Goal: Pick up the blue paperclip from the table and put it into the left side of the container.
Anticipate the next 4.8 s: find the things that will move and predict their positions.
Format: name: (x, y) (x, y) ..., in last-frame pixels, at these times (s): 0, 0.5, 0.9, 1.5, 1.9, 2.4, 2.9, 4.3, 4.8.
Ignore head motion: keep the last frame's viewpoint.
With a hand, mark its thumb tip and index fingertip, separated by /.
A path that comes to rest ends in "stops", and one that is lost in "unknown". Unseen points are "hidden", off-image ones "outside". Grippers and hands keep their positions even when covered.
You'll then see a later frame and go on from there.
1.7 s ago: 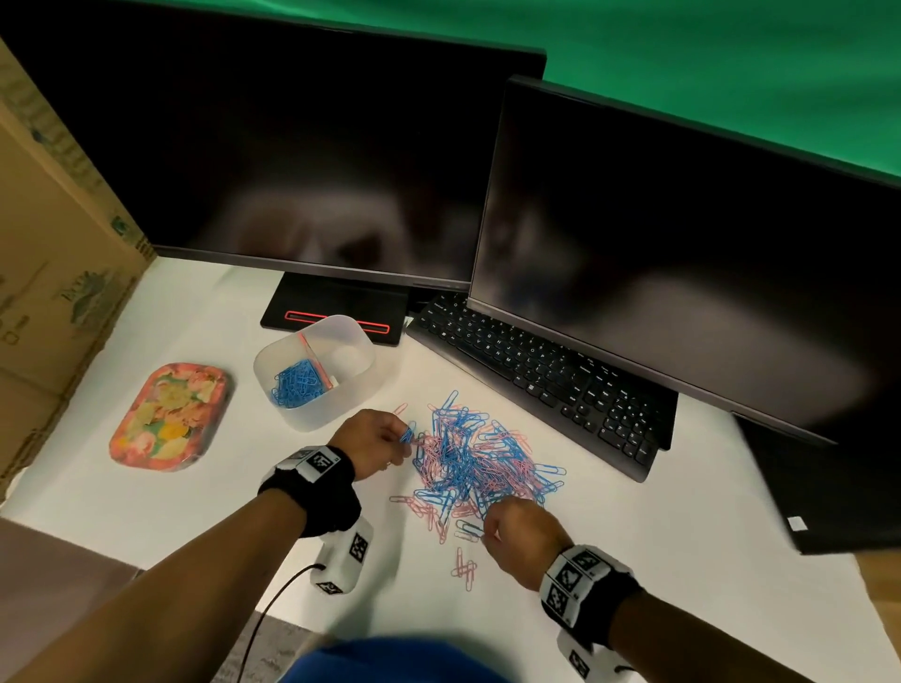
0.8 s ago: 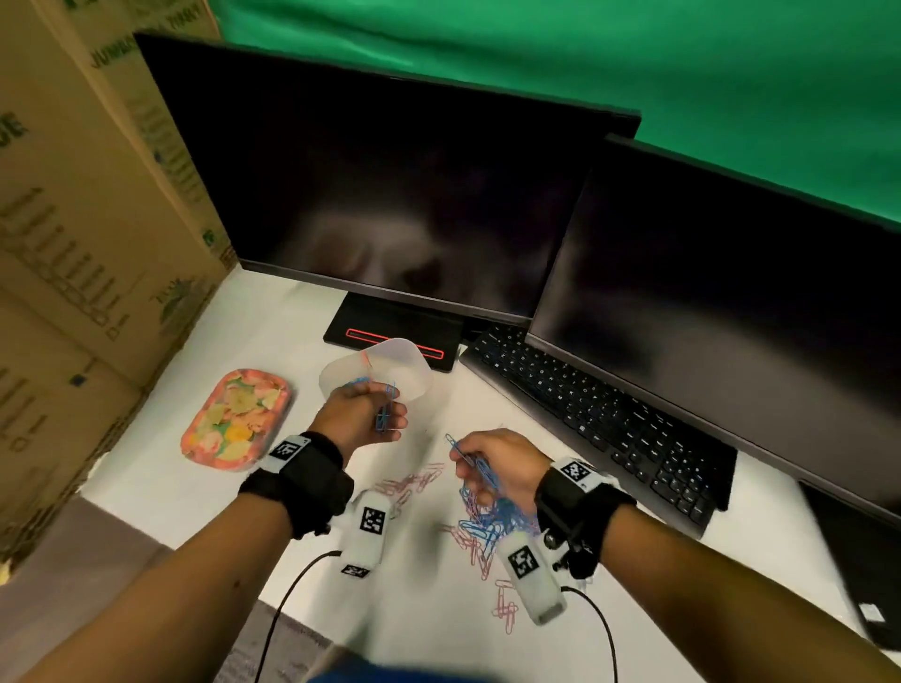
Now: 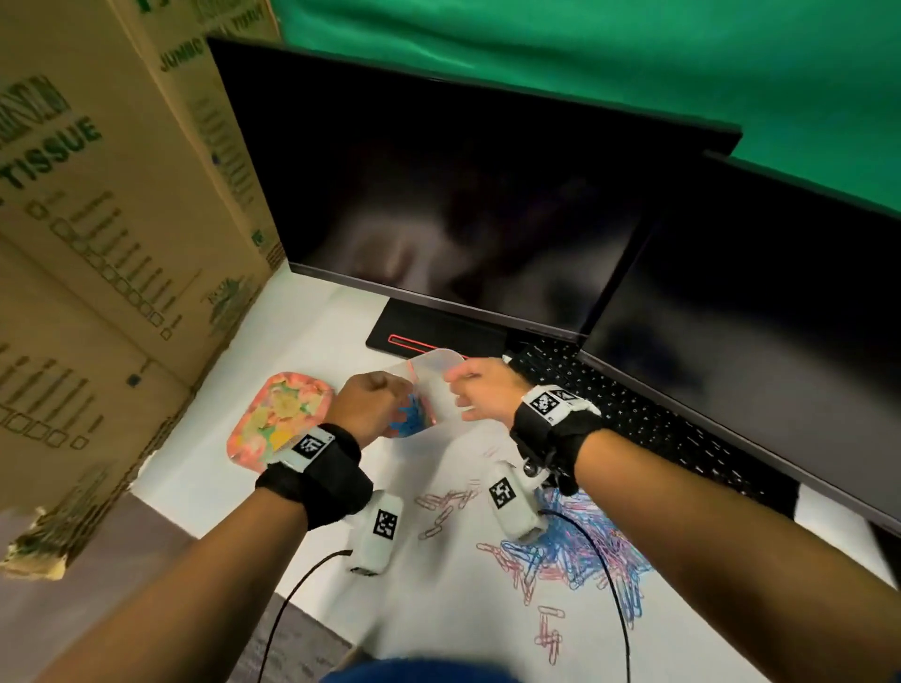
small bunch of blue paperclips: hidden hidden hidden hidden hidden (492, 483) (506, 519) (509, 492) (475, 491)
small bunch of blue paperclips: hidden hidden hidden hidden hidden hidden hidden (555, 517) (550, 493)
left hand: (398, 397)/(413, 393) (509, 528)/(525, 526) (496, 515)/(497, 514) (493, 514)/(495, 513) (477, 510)/(492, 501) (492, 506)/(495, 506) (518, 519)/(511, 528) (498, 500)/(505, 481) (484, 452)/(489, 471)
right hand: (457, 386)/(446, 387) (603, 533)/(604, 551) (620, 577)/(606, 574) (560, 551)/(543, 538) (536, 533)/(521, 522) (543, 505)/(541, 503) (547, 529)/(533, 526) (548, 501)/(548, 499) (540, 477)/(526, 466)

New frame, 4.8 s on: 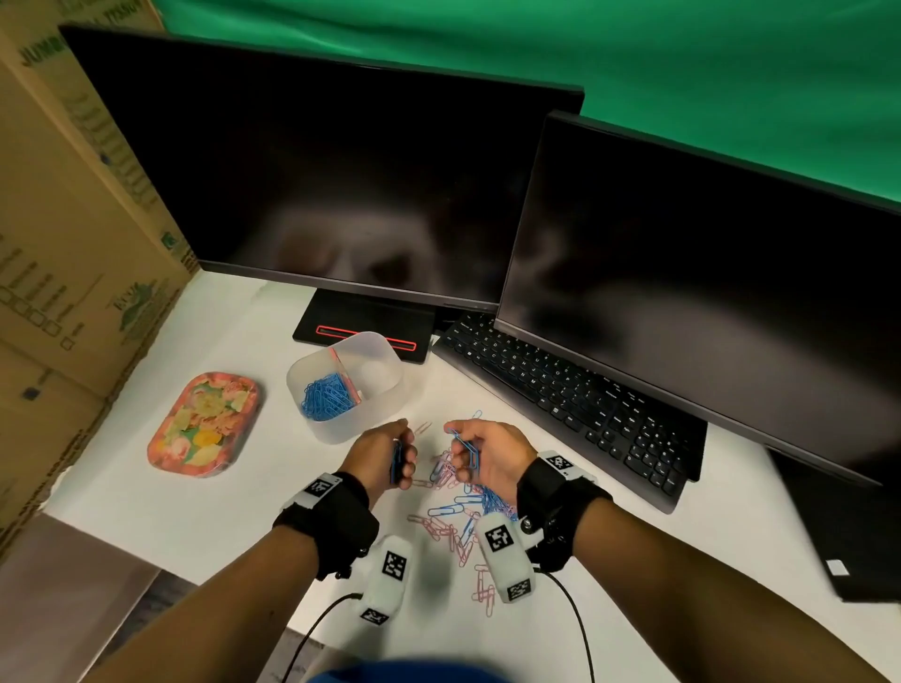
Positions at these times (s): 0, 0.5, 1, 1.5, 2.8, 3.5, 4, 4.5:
small bunch of blue paperclips: (398, 462) (319, 389) hidden hidden hidden hidden hidden hidden
small bunch of blue paperclips: (470, 453) (344, 377) hidden hidden hidden hidden hidden hidden
blue paperclip: hidden hidden (303, 463) (337, 472) hidden hidden hidden hidden
small bunch of blue paperclips: hidden hidden hidden hidden hidden (416, 449) (383, 451) (311, 421)
left hand: (407, 424)/(410, 441) (296, 338)/(309, 356) (285, 427)/(289, 432) (330, 467)/(328, 474) (420, 471)/(416, 465) (399, 457)/(415, 451) (388, 417)/(393, 438) (306, 372)/(330, 392)
right hand: (460, 440)/(446, 432) (331, 368)/(321, 366) (423, 393)/(411, 394) (483, 456)/(462, 459) (520, 445)/(504, 445) (493, 421)/(457, 414) (482, 421)/(473, 425) (374, 399)/(368, 406)

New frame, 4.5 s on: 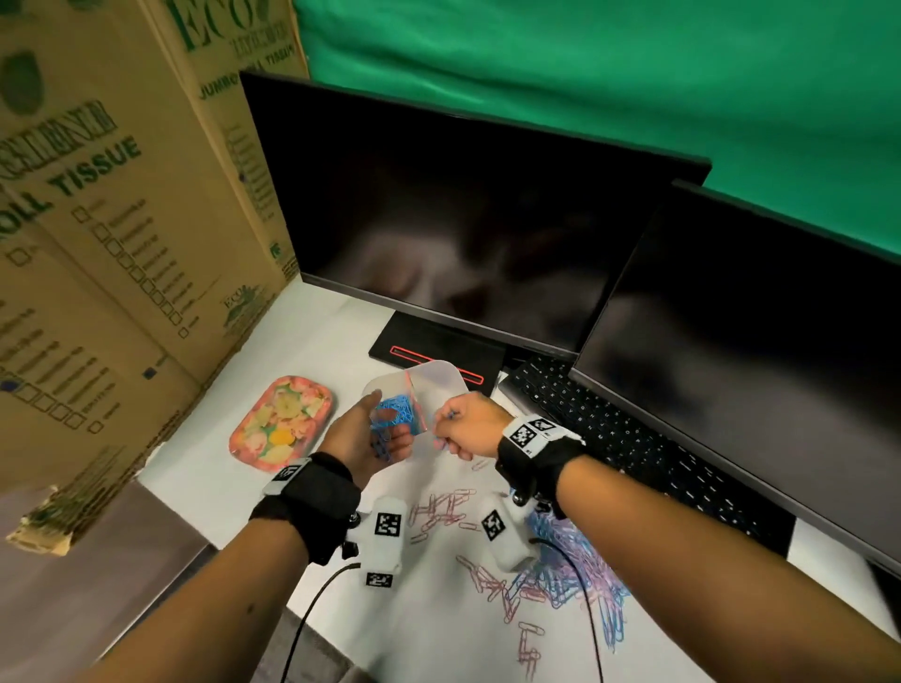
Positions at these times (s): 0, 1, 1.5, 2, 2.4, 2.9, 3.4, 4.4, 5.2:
small bunch of blue paperclips: hidden hidden hidden hidden hidden (488, 514) (508, 518) hidden (516, 525)
small bunch of blue paperclips: hidden hidden hidden hidden hidden hidden (575, 568) hidden (638, 566)
left hand: (385, 393)/(404, 416) (471, 496)/(476, 501) (512, 540)/(515, 539) (493, 532)/(513, 528) (490, 519)/(509, 515) (496, 504)/(507, 506) (491, 517)/(519, 507) (492, 547)/(498, 521) (526, 513)/(539, 515)
right hand: (442, 429)/(437, 435) (573, 518)/(555, 522) (608, 610)/(594, 611) (542, 563)/(548, 563) (554, 552)/(548, 553) (571, 560)/(548, 539) (574, 552)/(569, 548) (589, 534)/(594, 544) (640, 555)/(632, 544)

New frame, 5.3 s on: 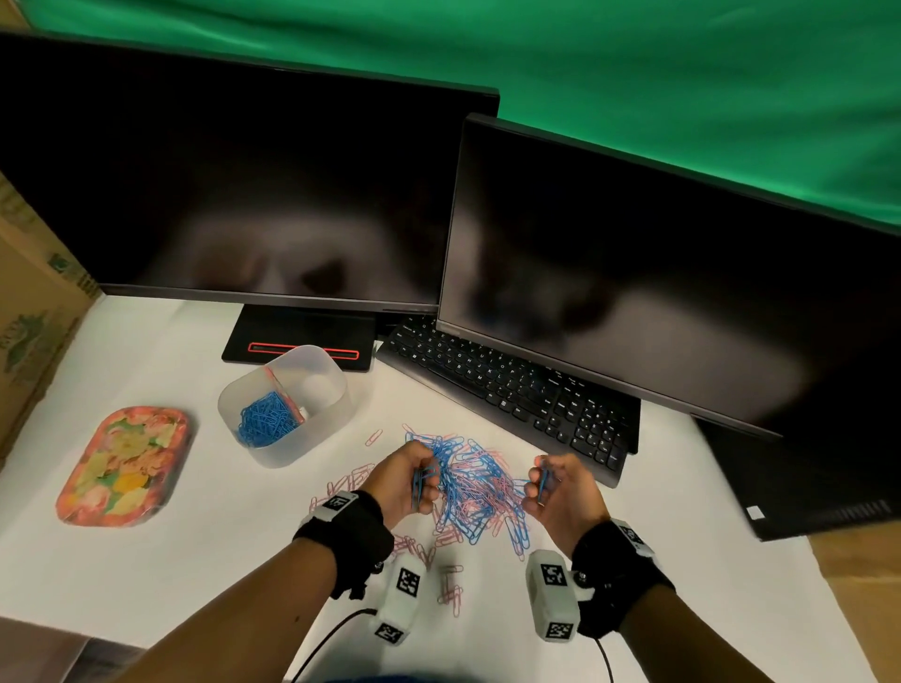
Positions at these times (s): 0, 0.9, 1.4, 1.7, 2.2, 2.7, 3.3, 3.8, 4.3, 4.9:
small bunch of blue paperclips: (418, 486) hidden hidden hidden hidden (262, 424) hidden hidden hidden hidden
small bunch of blue paperclips: (543, 479) hidden hidden hidden (536, 492) (339, 416) hidden hidden hidden hidden
left hand: (431, 456)/(432, 471) (424, 481)/(445, 483) (441, 501)/(435, 510) (430, 500)/(446, 484) (428, 490)/(435, 493) (262, 408)/(269, 402) (248, 369)/(254, 367) (393, 447)/(407, 434) (371, 477)/(395, 458) (359, 488)/(361, 482)
right hand: (544, 462)/(539, 467) (536, 516)/(534, 523) (532, 526)/(532, 525) (538, 526)/(537, 529) (508, 507)/(513, 508) (332, 409)/(314, 409) (257, 372)/(253, 367) (473, 457)/(461, 446) (462, 473)/(455, 464) (442, 474)/(446, 480)

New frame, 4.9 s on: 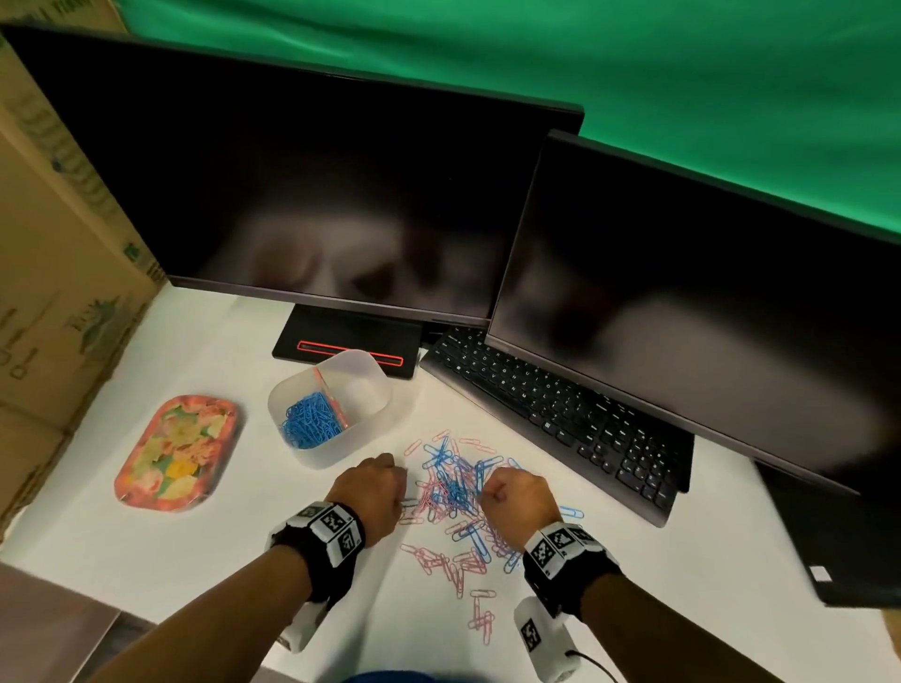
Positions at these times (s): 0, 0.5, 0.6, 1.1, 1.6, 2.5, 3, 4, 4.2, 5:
small bunch of blue paperclips: hidden hidden hidden (509, 478) (538, 514) (332, 386) (295, 386) hidden hidden hidden
left hand: (396, 498)/(398, 491) (395, 492)/(404, 479) (393, 494)/(404, 485) (413, 451)/(425, 437) (438, 453)/(437, 451) (305, 397)/(306, 401) (274, 395)/(281, 386) (428, 454)/(440, 451) (433, 490)/(448, 490) (413, 489)/(411, 489)
right hand: (481, 494)/(485, 501) (495, 490)/(497, 487) (500, 483)/(497, 481) (528, 457)/(530, 461) (534, 492)/(533, 498) (313, 353)/(288, 358) (281, 360)/(253, 360) (535, 460)/(520, 465) (558, 490)/(549, 496) (450, 504)/(457, 490)

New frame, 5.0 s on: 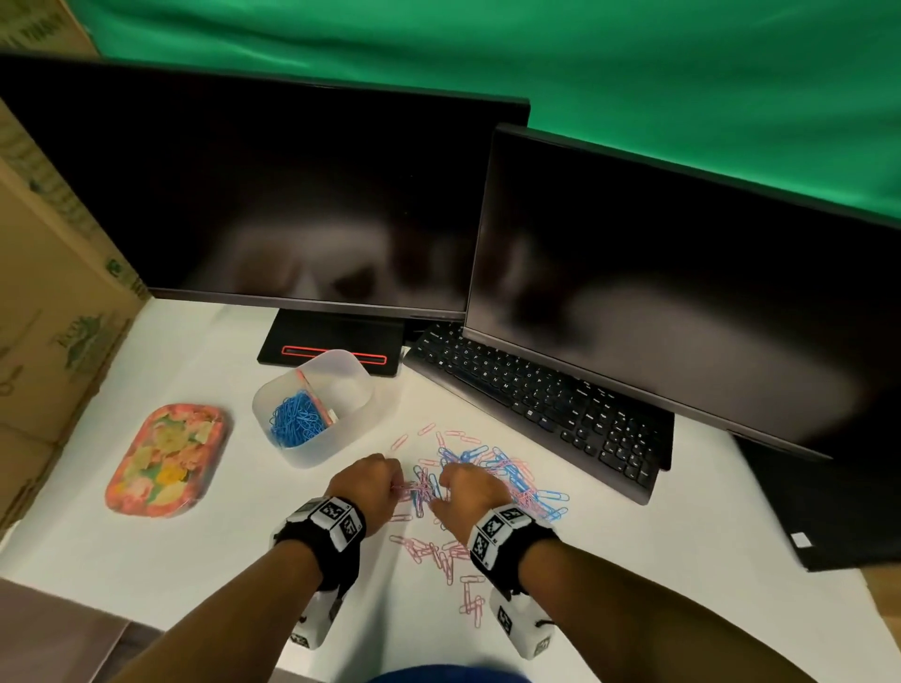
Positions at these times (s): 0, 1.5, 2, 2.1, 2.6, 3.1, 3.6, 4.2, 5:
small bunch of blue paperclips: hidden (411, 477) (400, 480) (400, 478) (398, 466) (395, 454) (407, 459) (421, 465) (428, 490)
small bunch of blue paperclips: hidden hidden hidden hidden hidden hidden hidden (452, 457) (490, 495)
left hand: (400, 482)/(398, 483) (406, 488)/(413, 479) (413, 460)/(412, 465) (431, 473)/(430, 471) (423, 499)/(423, 498) (381, 460)/(398, 458) (399, 452)/(407, 458) (408, 471)/(408, 474) (425, 500)/(424, 482)
right hand: (436, 494)/(442, 480) (461, 535)/(458, 531) (488, 489)/(491, 484) (500, 482)/(494, 477) (449, 473)/(458, 466) (446, 465)/(446, 462) (446, 466)/(448, 457) (471, 470)/(458, 464) (488, 488)/(472, 472)

